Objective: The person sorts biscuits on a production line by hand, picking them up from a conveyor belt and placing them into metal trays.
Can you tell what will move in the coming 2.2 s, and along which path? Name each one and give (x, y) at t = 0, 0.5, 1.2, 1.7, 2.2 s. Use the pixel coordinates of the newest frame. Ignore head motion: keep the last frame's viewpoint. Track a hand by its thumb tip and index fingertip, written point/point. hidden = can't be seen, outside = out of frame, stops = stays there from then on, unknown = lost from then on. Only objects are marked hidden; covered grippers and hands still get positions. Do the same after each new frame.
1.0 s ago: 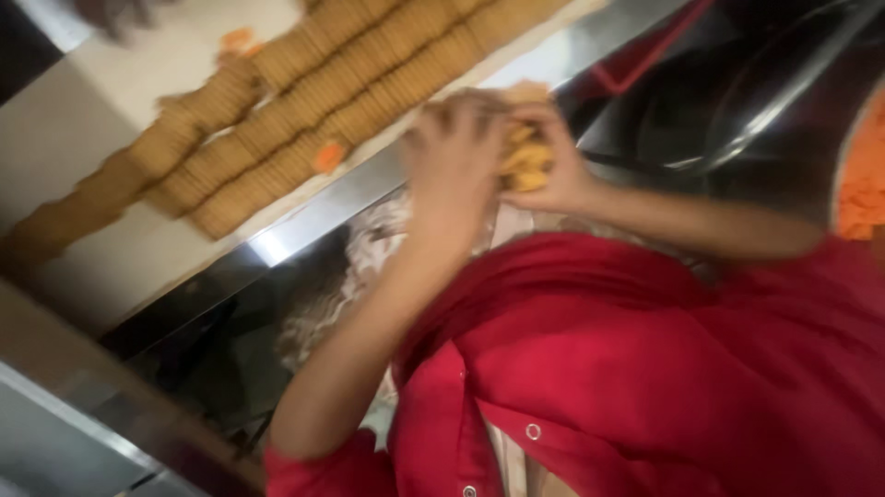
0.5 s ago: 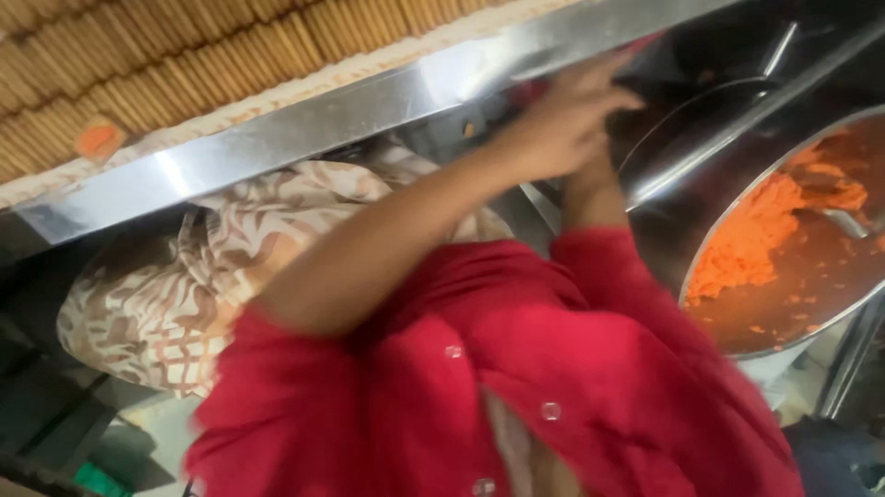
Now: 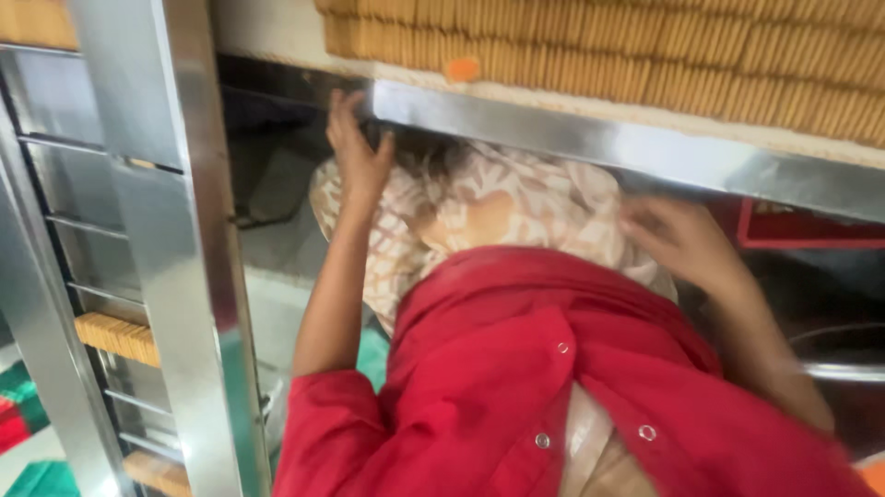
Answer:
stack of golden biscuits: hidden hidden outside (21, 13) hidden
left hand: (390, 139)/(361, 102) (354, 64)/(346, 32) outside outside (305, 13)/(308, 21)
right hand: (631, 234)/(632, 211) (481, 36)/(486, 21) outside (72, 32)/outside (350, 51)/outside

